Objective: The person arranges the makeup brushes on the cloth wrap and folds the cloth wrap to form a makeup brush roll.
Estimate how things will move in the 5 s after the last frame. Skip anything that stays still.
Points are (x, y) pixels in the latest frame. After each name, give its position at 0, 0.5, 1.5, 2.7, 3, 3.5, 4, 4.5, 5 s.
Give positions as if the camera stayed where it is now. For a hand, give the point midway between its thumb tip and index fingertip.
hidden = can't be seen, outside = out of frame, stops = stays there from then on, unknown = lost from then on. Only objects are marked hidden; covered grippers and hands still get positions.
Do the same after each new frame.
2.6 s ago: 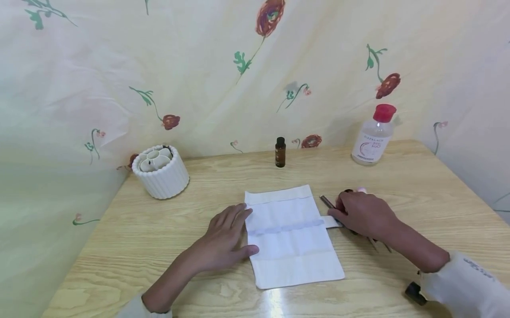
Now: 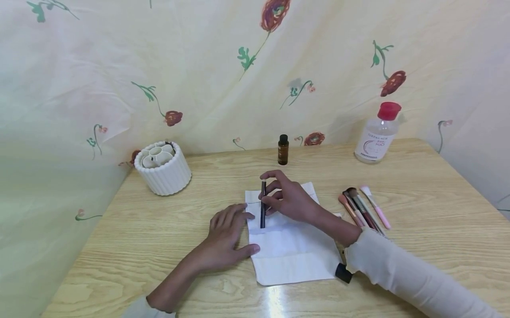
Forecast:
slim black makeup brush: (263, 205) (260, 222) (261, 237) stops
pink makeup brush with orange bristles: (350, 212) (350, 212) (350, 212) (348, 218) (343, 196) (311, 183) (279, 198) (277, 216) (280, 237)
right hand: (271, 190) (266, 205) (277, 206) (353, 212) (347, 191) (318, 170) (286, 185) (281, 201) (282, 219)

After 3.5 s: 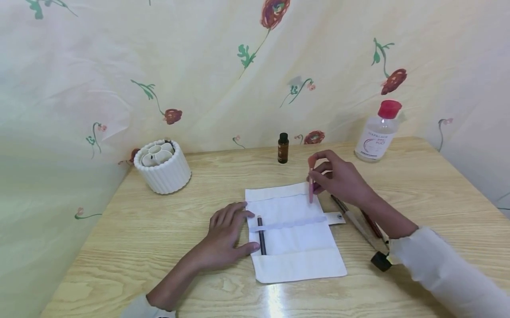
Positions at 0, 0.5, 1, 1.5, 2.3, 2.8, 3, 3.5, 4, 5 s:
pink makeup brush with orange bristles: (311, 181) (279, 197) (277, 215) (280, 236) stops
white-handled makeup brush with dark bristles: (353, 220) (353, 220) (353, 220) (353, 220) (353, 220) (358, 220) (354, 209) (312, 179) (290, 194) (290, 231)
right hand: (318, 169) (286, 184) (281, 199) (282, 217) (325, 193) (353, 204) (349, 195) (318, 157) (297, 172) (293, 208)

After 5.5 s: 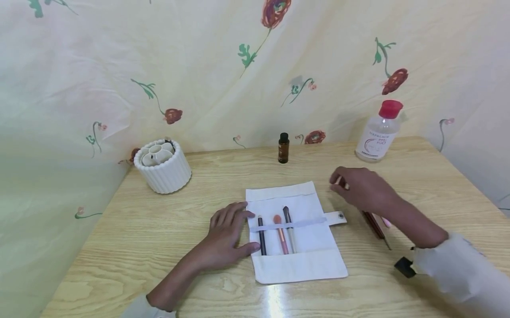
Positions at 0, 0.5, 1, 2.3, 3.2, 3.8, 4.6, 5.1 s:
maroon makeup brush with large dark bristles: (371, 221) (367, 213) (352, 201) (299, 211) (301, 228) stops
thin white makeup brush with small tip: (380, 231) (380, 231) (380, 231) (380, 231) (380, 231) (375, 221) (341, 165) (308, 191)
right hand: (339, 188) (368, 204) (354, 192) (303, 192) (339, 185) (376, 208) (347, 160) (315, 169)

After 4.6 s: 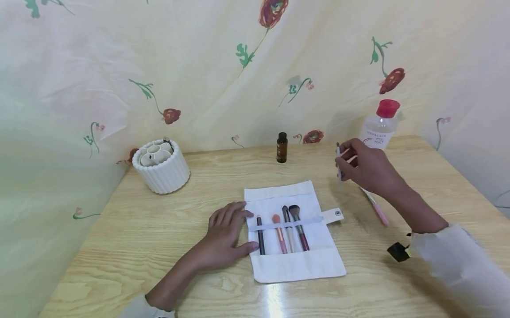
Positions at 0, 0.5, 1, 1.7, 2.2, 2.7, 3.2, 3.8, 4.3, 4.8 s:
thin white makeup brush with small tip: (339, 164) (306, 190) (307, 218) (308, 227) stops
light pink makeup brush with white-pink bristles: (375, 206) (375, 206) (375, 206) (375, 206) (378, 206) (360, 190) (317, 187) (317, 221) (319, 229) (320, 226)
right hand: (345, 159) (313, 168) (308, 193) (336, 186) (372, 191) (359, 174) (326, 171) (320, 202) (322, 209) (288, 274)

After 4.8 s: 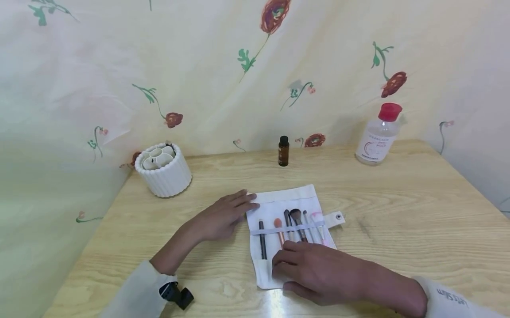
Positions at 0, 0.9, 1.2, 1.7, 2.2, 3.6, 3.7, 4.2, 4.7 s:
white cloth brush wrap: (290, 233) (281, 220) (281, 215) stops
slim black makeup brush: (262, 239) (294, 241) hidden hidden hidden hidden hidden hidden hidden
pink makeup brush with orange bristles: (280, 235) (291, 223) (291, 222) (291, 222) (291, 222) hidden hidden hidden hidden
white-handled makeup brush with dark bristles: (290, 231) (285, 214) (285, 214) (285, 214) (285, 214) hidden hidden hidden hidden
maroon makeup brush with large dark bristles: (300, 229) (284, 206) (284, 206) (284, 206) (284, 206) (283, 209) (283, 209) (283, 208) hidden
thin white makeup brush with small tip: (310, 229) (284, 199) (283, 200) (283, 200) (283, 200) (283, 200) (283, 200) (283, 203) hidden
light pink makeup brush with white-pink bristles: (321, 231) (285, 192) (284, 193) (284, 193) (284, 193) (284, 193) (284, 193) (284, 195) (285, 203)
left hand: (257, 212) (256, 254) (252, 239) (257, 238) (255, 233) (257, 220) (258, 222) (258, 223) (257, 217)
right hand: (289, 279) (335, 240) (335, 233) (331, 235) (327, 228) (329, 221) (328, 223) (328, 213) (327, 208)

